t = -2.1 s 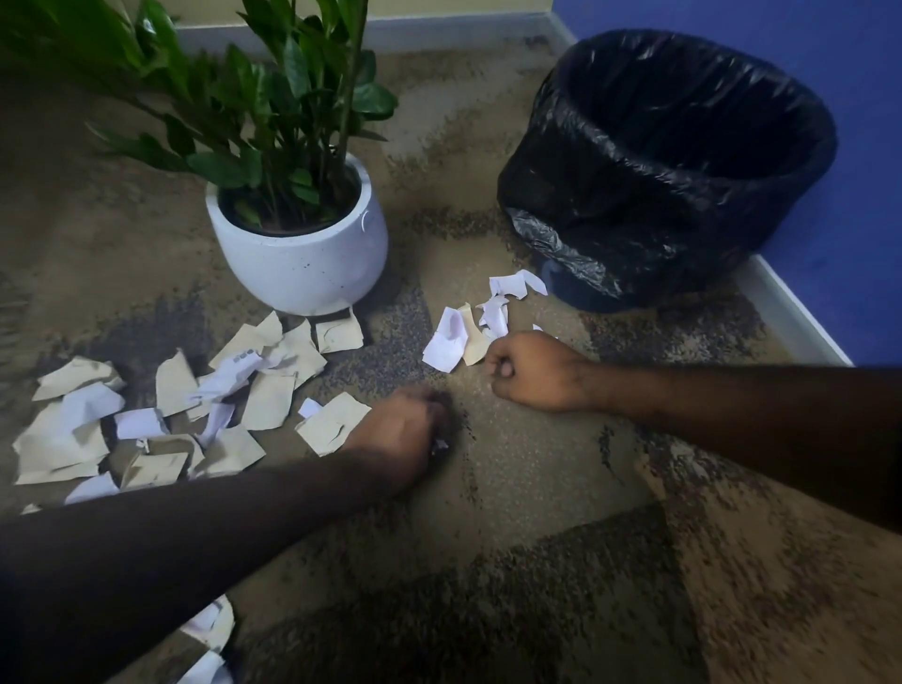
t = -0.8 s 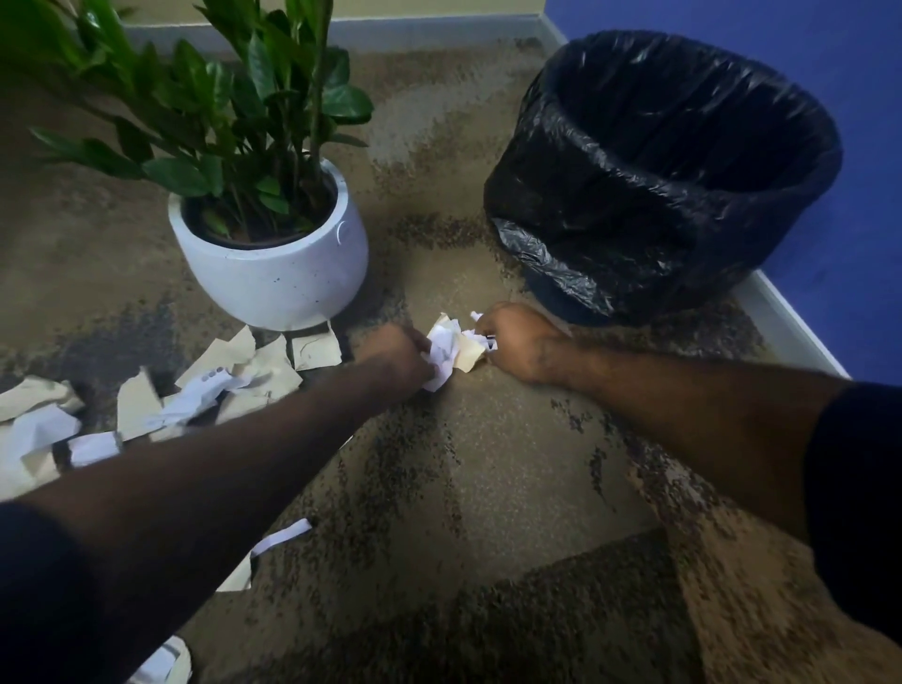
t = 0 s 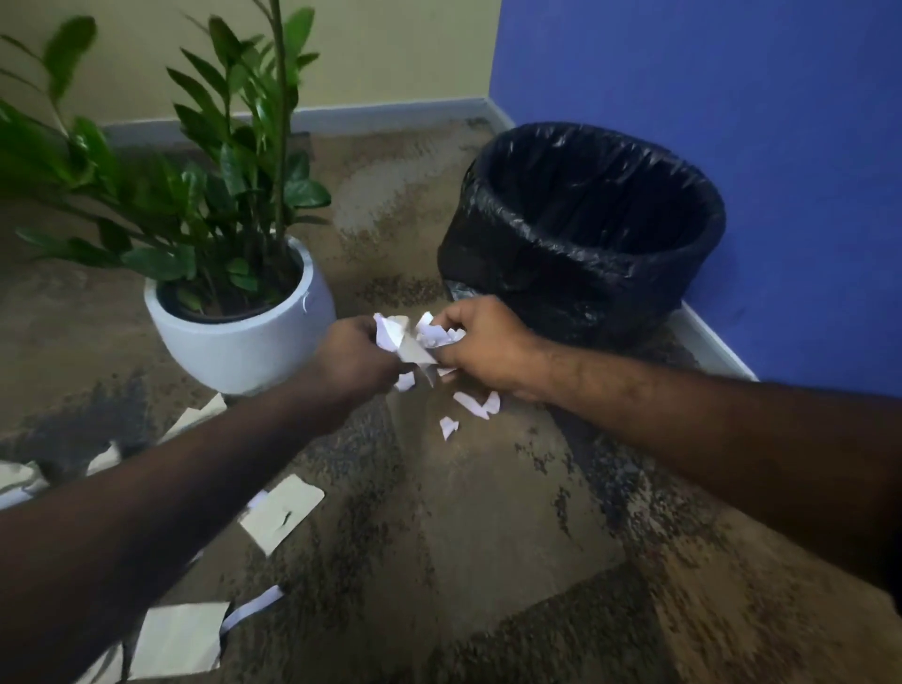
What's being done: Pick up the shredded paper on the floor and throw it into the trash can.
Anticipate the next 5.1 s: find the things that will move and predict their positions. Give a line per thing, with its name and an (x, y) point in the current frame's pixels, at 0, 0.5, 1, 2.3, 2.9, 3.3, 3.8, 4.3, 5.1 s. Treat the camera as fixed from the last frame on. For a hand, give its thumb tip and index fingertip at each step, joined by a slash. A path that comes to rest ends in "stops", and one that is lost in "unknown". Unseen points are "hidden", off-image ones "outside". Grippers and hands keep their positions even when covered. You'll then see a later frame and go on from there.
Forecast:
bunch of white and cream paper scraps: (416, 340) (515, 154) (620, 203) hidden hidden hidden hidden hidden hidden
small white paper scrap: (404, 381) (404, 381) (404, 381) (431, 380) (450, 430) (416, 403) (435, 284) (494, 228) hidden
small white paper strip: (475, 405) (475, 405) (475, 405) (473, 396) (484, 444) (445, 402) (502, 214) hidden hidden
left hand: (419, 365)/(412, 354) (488, 195)/(506, 165) (567, 170)/(578, 137) (465, 424)/(445, 377) (448, 429)/(437, 429) (415, 410)/(412, 409) (436, 290)/(423, 289) (493, 237)/(489, 231) (436, 224)/(455, 177)
right hand: (424, 353)/(429, 349) (507, 172)/(522, 154) (606, 172)/(613, 123) (484, 413)/(465, 387) (499, 436)/(486, 437) (456, 400)/(442, 402) (511, 228)/(505, 215) (639, 202)/(636, 158) (645, 186)/(627, 169)

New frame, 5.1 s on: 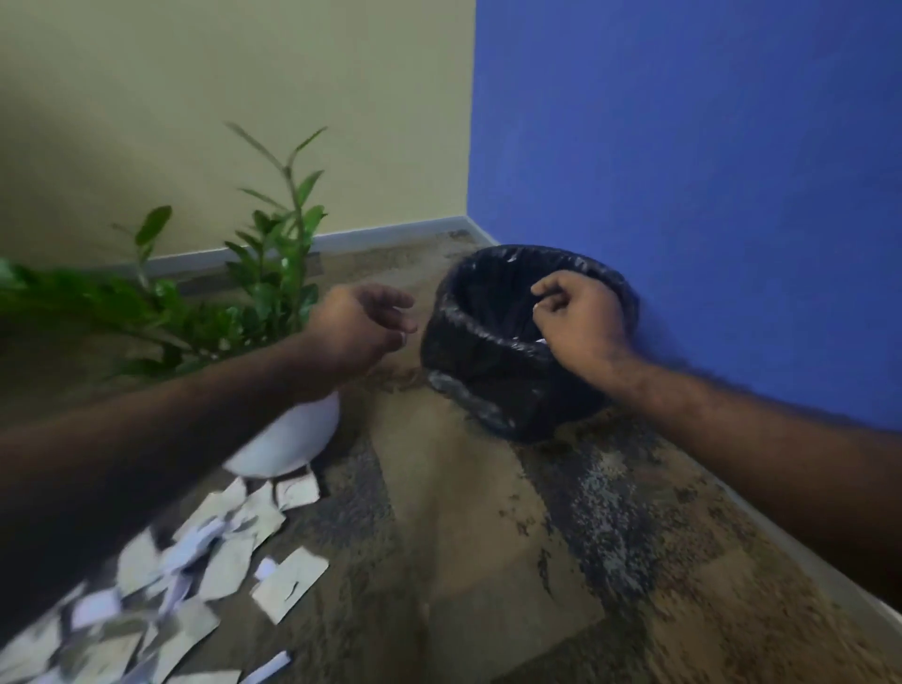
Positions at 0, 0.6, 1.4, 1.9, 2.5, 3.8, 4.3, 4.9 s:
large bunch of white and cream paper scraps: hidden outside outside outside outside outside (96, 493) (497, 267)
left hand: (397, 346)/(409, 313) outside outside outside outside outside (123, 540)/(119, 464) (475, 288)/(465, 245)
right hand: (548, 307)/(533, 296) (288, 557)/(278, 544) outside outside outside outside (171, 546)/(180, 525) (521, 292)/(522, 283)

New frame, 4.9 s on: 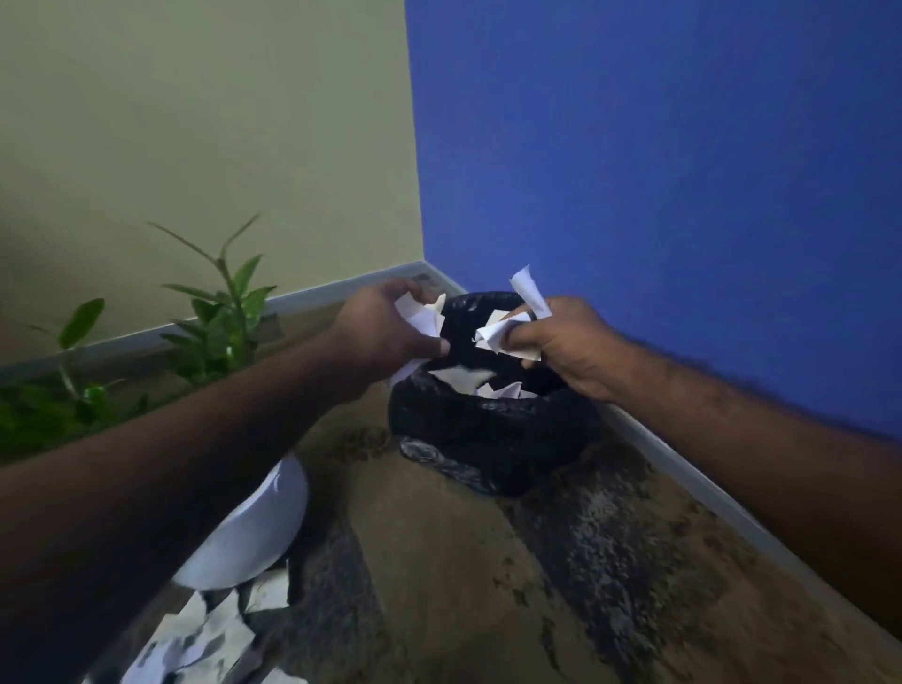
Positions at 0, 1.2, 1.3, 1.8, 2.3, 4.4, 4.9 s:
bunch of white and cream paper scraps: (167, 666) (167, 666) (167, 666) (167, 666) (186, 663) (171, 680) (299, 476)
bunch of cream paper pieces: outside outside outside outside outside (287, 583) (370, 445)
left hand: (453, 351)/(437, 308) (393, 411)/(392, 409) (330, 493)/(330, 486) outside/(160, 646) outside/(183, 639) outside/(164, 653) (305, 507)/(299, 458)
right hand: (500, 348)/(499, 338) (449, 376)/(442, 374) (403, 427)/(394, 427) outside/(279, 602) outside/(195, 679) (291, 582)/(301, 568) (369, 452)/(354, 433)

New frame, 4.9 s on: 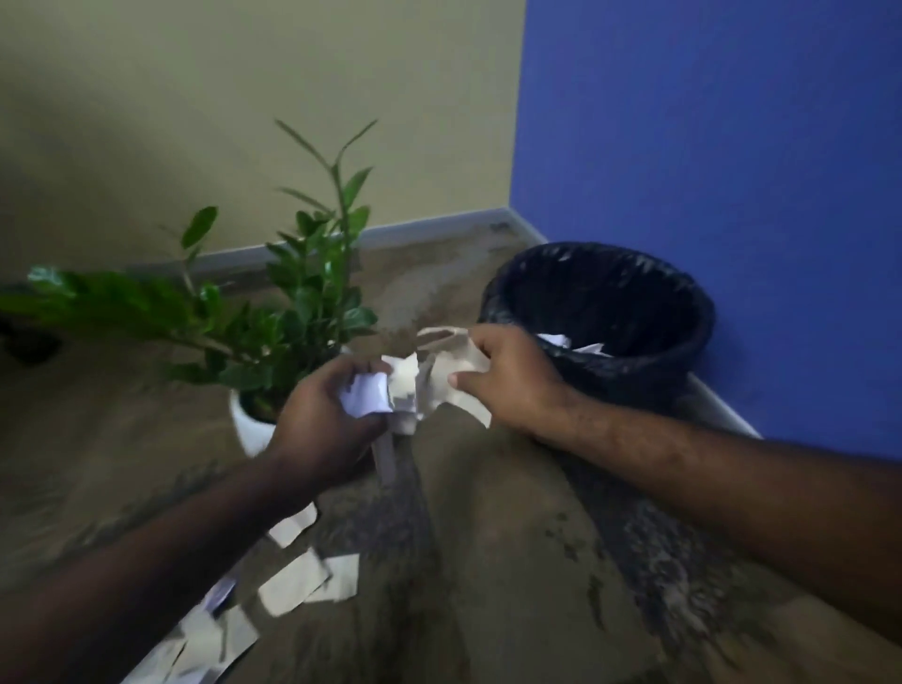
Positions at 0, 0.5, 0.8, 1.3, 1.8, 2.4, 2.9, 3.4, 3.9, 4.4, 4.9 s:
bunch of white and cream paper scraps: (383, 392) (578, 242) (584, 326) hidden hidden hidden hidden hidden hidden hidden hidden
bunch of cream paper pieces: (454, 374) (643, 253) (631, 334) hidden hidden hidden hidden hidden hidden hidden hidden
bunch of cream paper pieces: (307, 580) (307, 580) (307, 580) (307, 580) (307, 580) (307, 580) (310, 571) (306, 583) (322, 598) (393, 474) (555, 256)
few white paper scraps: hidden hidden hidden (237, 576) (237, 576) (237, 576) (244, 580) (240, 587) (253, 663) (272, 549) (356, 458)
left hand: (388, 421)/(387, 374) (586, 265)/(568, 232) (612, 262)/(607, 242) (491, 314)/(491, 297) (250, 544)/(264, 525) outside/(226, 601) (209, 603)/(224, 597) (217, 610)/(212, 600) (230, 644)/(251, 626) (269, 546)/(256, 549) (366, 457)/(356, 454)
right hand: (453, 380)/(441, 359) (637, 259)/(640, 238) (621, 279)/(639, 240) (523, 303)/(520, 303) (334, 489)/(332, 495) (294, 591)/(288, 578) (309, 579)/(288, 532) (309, 612)/(260, 563) (328, 593)/(311, 595) (394, 476)/(382, 467) (559, 264)/(557, 243)

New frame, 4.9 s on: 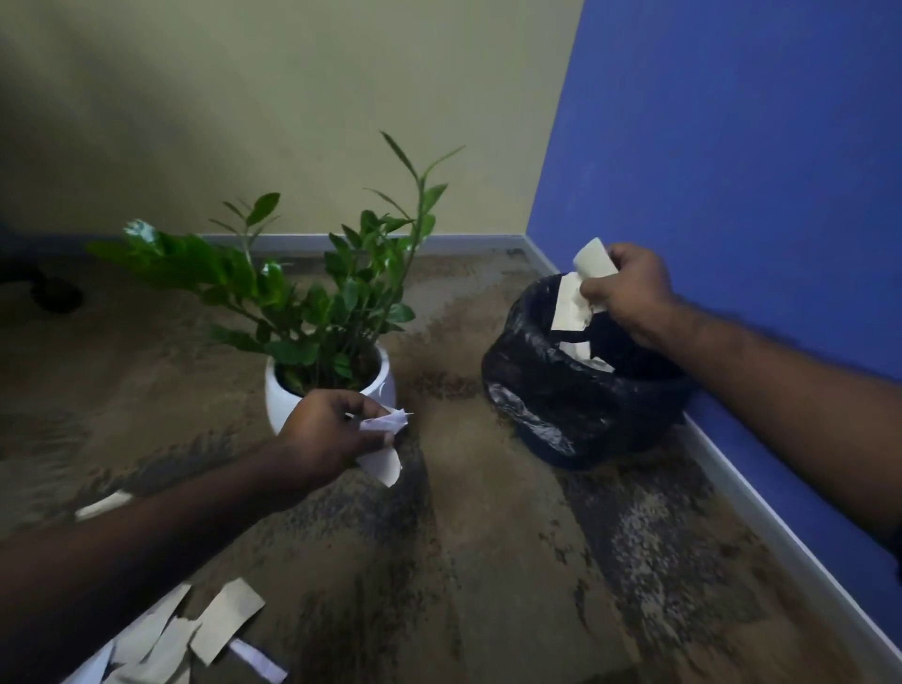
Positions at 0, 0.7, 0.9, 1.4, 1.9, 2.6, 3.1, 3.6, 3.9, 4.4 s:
bunch of cream paper pieces: (582, 286) (605, 361) hidden hidden hidden hidden hidden hidden hidden hidden
few white paper scraps: (382, 440) (515, 365) (572, 301) (603, 354) hidden hidden hidden hidden hidden hidden
handful of cream and white paper pieces: (136, 669) (136, 669) (136, 669) (136, 669) (136, 669) (136, 669) (114, 648) (103, 618) (65, 578) (81, 576)
cream paper pieces: (227, 618) (227, 618) (227, 618) (227, 618) (227, 618) (227, 618) (227, 618) (168, 658) (171, 655) (178, 657)
left hand: (398, 438)/(392, 433) (529, 360)/(523, 354) (581, 295)/(573, 285) (612, 268)/(627, 294) (440, 358)/(433, 364) (147, 654)/(143, 613) outside/(135, 618) (74, 641)/(87, 620) (47, 600)/(46, 594) (63, 598)/(59, 599)
right hand: (585, 293)/(585, 276) (611, 327)/(611, 322) (621, 303)/(614, 319) (646, 297)/(639, 303) (530, 320)/(523, 327) (358, 556)/(347, 556) (236, 630)/(229, 590) (151, 677)/(154, 571) outside/(161, 579) (179, 652)/(169, 663)

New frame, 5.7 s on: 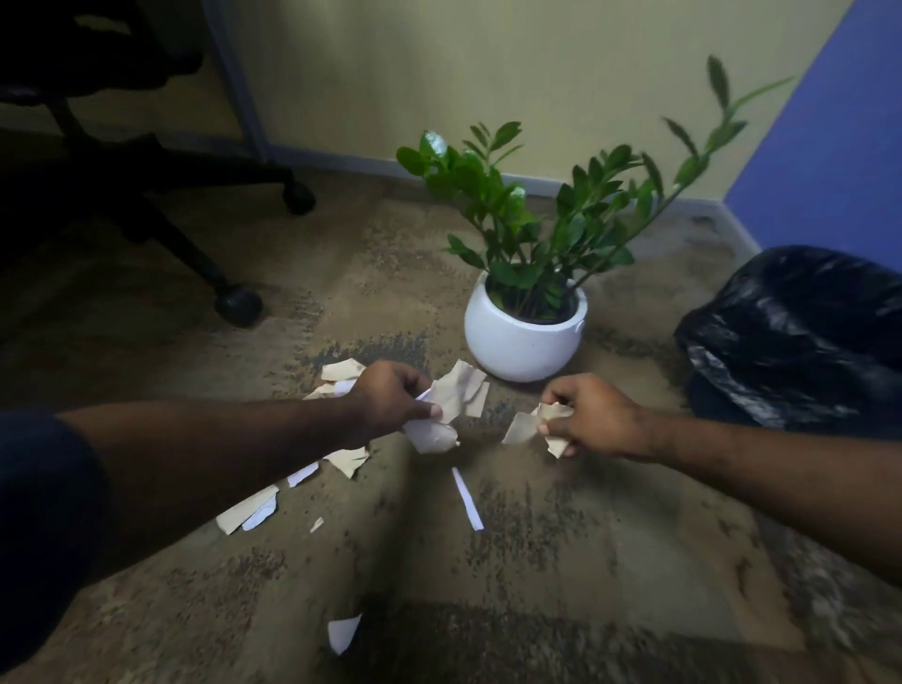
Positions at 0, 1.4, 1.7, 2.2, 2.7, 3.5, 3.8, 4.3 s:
handful of cream and white paper pieces: (441, 406) outside (862, 335) hidden hidden hidden hidden hidden
cream paper pieces: (543, 426) outside (883, 359) hidden hidden hidden hidden hidden
triangular white paper scrap: (342, 633) (342, 633) (342, 633) (342, 633) (342, 633) (352, 626) (357, 617) (426, 517)
stacked cream and white paper scraps: (248, 511) (248, 511) (248, 511) (248, 511) (248, 511) (248, 511) (258, 484) (253, 472)
left hand: (441, 415)/(432, 407) (870, 282)/(889, 273) (862, 312)/(846, 278) (671, 322)/(684, 313) (395, 476)/(411, 476) (297, 485)/(308, 472) (281, 510)/(255, 465) (252, 484)/(251, 480)
right hand: (543, 429)/(548, 416) outside outside (830, 301)/(830, 290) (568, 428)/(554, 424) (343, 629)/(336, 603) (351, 615)/(349, 611) (415, 519)/(427, 528)

